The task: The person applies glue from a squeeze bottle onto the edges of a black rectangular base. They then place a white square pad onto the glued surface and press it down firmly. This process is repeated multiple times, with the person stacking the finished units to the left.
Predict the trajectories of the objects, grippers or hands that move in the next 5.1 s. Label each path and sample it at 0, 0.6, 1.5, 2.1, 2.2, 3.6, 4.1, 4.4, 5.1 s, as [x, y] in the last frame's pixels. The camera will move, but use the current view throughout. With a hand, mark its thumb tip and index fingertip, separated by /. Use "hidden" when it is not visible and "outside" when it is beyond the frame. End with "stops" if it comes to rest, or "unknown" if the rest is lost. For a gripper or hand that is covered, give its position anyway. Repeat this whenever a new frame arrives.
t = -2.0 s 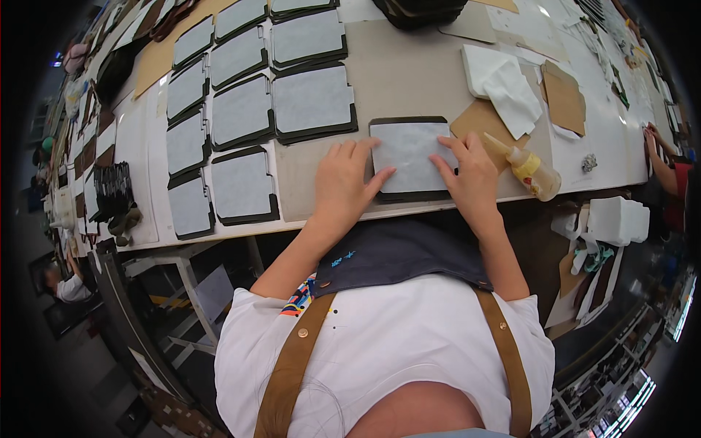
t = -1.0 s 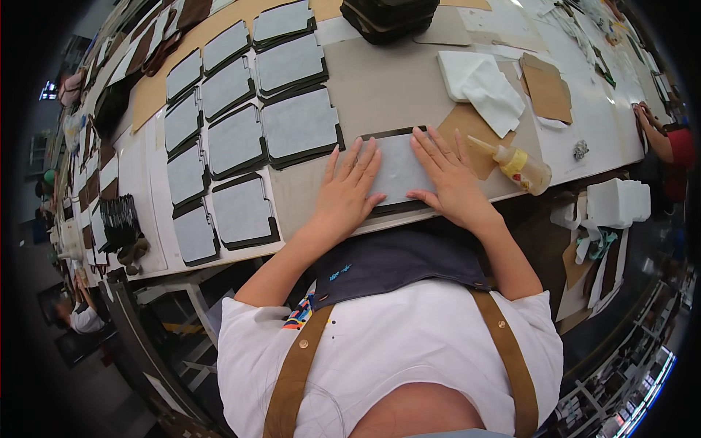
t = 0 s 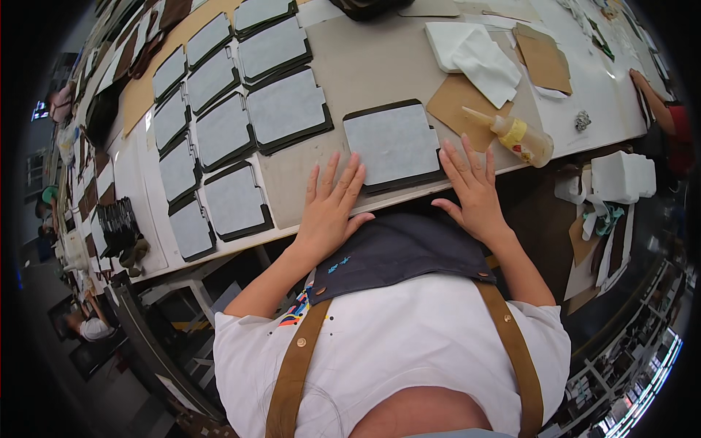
glue squeeze bottle with yellow collar: [522, 140] [522, 140] [522, 140] [522, 140] [522, 140] [522, 139] [525, 135] [496, 136] [489, 136]
black base with white pad: [393, 146] [392, 145] [322, 98] [215, 43] [210, 45] [207, 39] stops
left hand: [370, 218]/[365, 167] [350, 190]/[347, 163] [291, 104]/[289, 105] [185, 50]/[175, 52] [182, 50]/[171, 51] [440, 155]/[440, 125] [388, 132]/[391, 119] [337, 139]/[342, 132] [333, 142]/[337, 136]
right hand: [433, 204]/[440, 153] [418, 186]/[418, 171] [439, 169]/[444, 154] [456, 154]/[460, 143] [456, 154]/[459, 141] [539, 148]/[548, 132] [540, 149]/[557, 127] [493, 149]/[530, 124] unknown

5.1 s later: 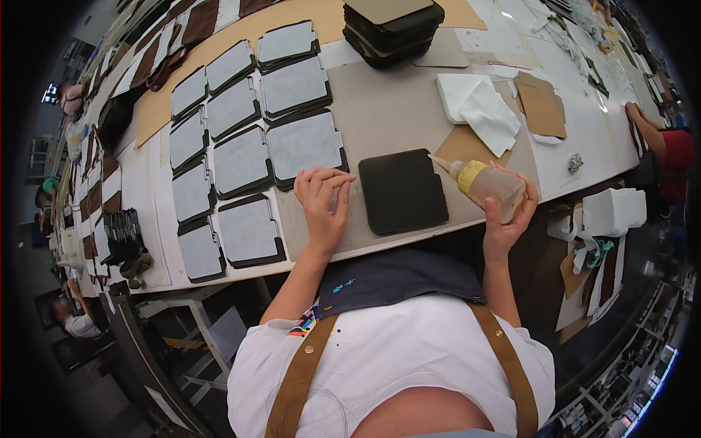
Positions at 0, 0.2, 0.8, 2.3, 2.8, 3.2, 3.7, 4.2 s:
glue squeeze bottle with yellow collar: [488, 185] [486, 186] [477, 190] [423, 150] [426, 173] [477, 170] [497, 136] [495, 145]
left hand: [347, 185]/[351, 179] [346, 184]/[350, 180] [347, 184]/[351, 178] [336, 180]/[335, 174] stops

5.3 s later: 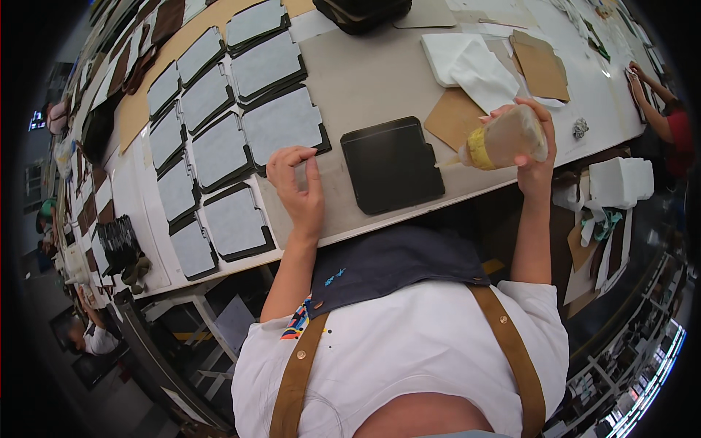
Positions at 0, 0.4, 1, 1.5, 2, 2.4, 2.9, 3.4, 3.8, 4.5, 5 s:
glue squeeze bottle with yellow collar: [502, 141] [496, 140] [522, 169] [502, 227] [473, 241] [426, 247] [536, 160] [519, 153] stops
white square pad: [485, 72] [485, 72] [485, 72] [485, 72] [485, 72] [485, 72] [485, 72] [485, 72] [474, 62] [458, 61] [492, 45]
left hand: [312, 159]/[312, 154] [312, 159]/[312, 153] [312, 158]/[311, 154] [311, 156]/[309, 151] [311, 156]/[309, 151] [312, 157]/[311, 152] [313, 157]/[311, 152] [313, 157]/[311, 154] [326, 156]/[325, 151] [432, 97]/[435, 82] [452, 99]/[457, 76]
right hand: [517, 162]/[515, 96] [512, 160]/[508, 95] [548, 179]/[533, 133] [499, 239]/[536, 211] [452, 260]/[509, 230] [408, 273]/[463, 233] [556, 174]/[550, 156] [498, 81]/[512, 63] [492, 74]/[501, 61] [462, 71]/[468, 65] [514, 31]/[509, 34]

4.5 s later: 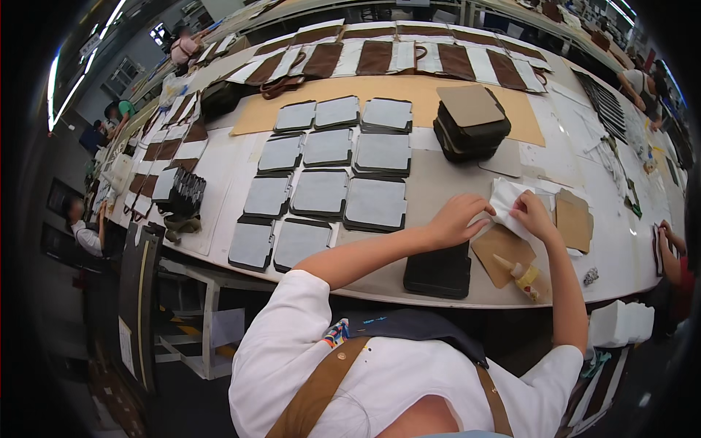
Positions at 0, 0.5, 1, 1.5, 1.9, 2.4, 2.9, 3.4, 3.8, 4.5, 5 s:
white square pad: [510, 204] [538, 196] [508, 204] [472, 216] [459, 229] [457, 248] [454, 263] [440, 262] stops
left hand: [483, 225]/[489, 214] [498, 232]/[506, 216] [503, 183]/[510, 198] [458, 196]/[466, 204] [436, 201]/[438, 214] [437, 243]/[432, 203] [430, 265]/[441, 250] [420, 270]/[420, 248] stops
right hand: [512, 213]/[517, 210] [559, 186]/[555, 189] [516, 224]/[521, 215] [497, 221]/[492, 209] [488, 232]/[485, 234] [487, 249]/[484, 247] [481, 261]/[479, 259] [465, 258]/[469, 256] [465, 258]/[469, 257] [462, 260]/[465, 250] [461, 261]/[465, 253]

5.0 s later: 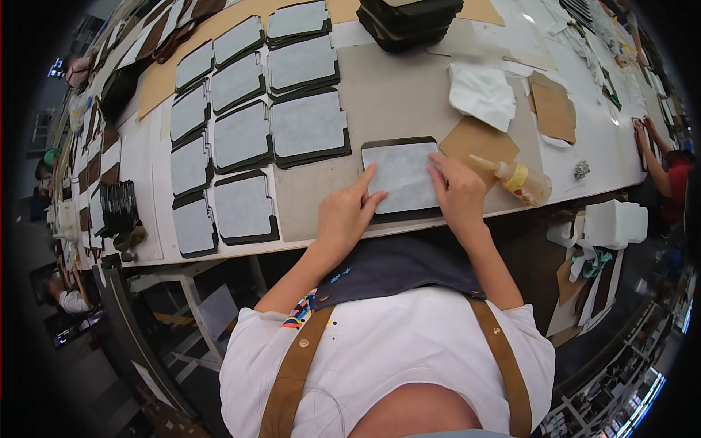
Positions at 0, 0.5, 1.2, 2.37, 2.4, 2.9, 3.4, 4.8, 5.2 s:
black rectangular base: [403, 178] [403, 178] [403, 178] [403, 178] [403, 178] [402, 176] [305, 112] [232, 72] [238, 79]
white square pad: [403, 177] [404, 177] [402, 177] [402, 177] [402, 177] [402, 176] [305, 112] [232, 72] [238, 77]
left hand: [382, 196]/[372, 167] [364, 184]/[361, 164] [388, 196]/[393, 158] [367, 241]/[372, 213] [366, 236]/[371, 211] [349, 200]/[361, 209] [275, 113]/[273, 118] [202, 72]/[207, 63] [218, 82]/[221, 78]
right hand: [432, 170]/[434, 159] [434, 170]/[435, 158] [417, 181]/[410, 152] [429, 228]/[432, 210] [425, 224]/[428, 208] [421, 210]/[425, 206] [456, 198]/[459, 189] unknown

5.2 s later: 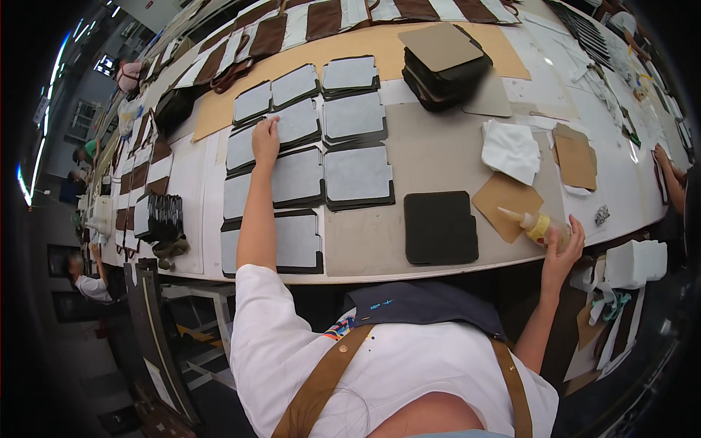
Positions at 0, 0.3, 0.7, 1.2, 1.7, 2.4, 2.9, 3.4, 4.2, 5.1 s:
glue squeeze bottle with yellow collar: [547, 230] [547, 231] [547, 232] [570, 224] [526, 234] [517, 232] [515, 233] [513, 234] [468, 234] [461, 190]
left hand: [274, 121]/[277, 118] [281, 120]/[274, 116] [321, 122]/[308, 103] [294, 114]/[348, 105] [355, 173]/[370, 188] [355, 173]/[368, 186] [363, 178]/[373, 190] unknown
right hand: [556, 229]/[573, 217] [556, 230]/[572, 217] [555, 237]/[567, 227] [585, 242]/[580, 220] [526, 244]/[556, 223] [516, 240]/[546, 223] unknown

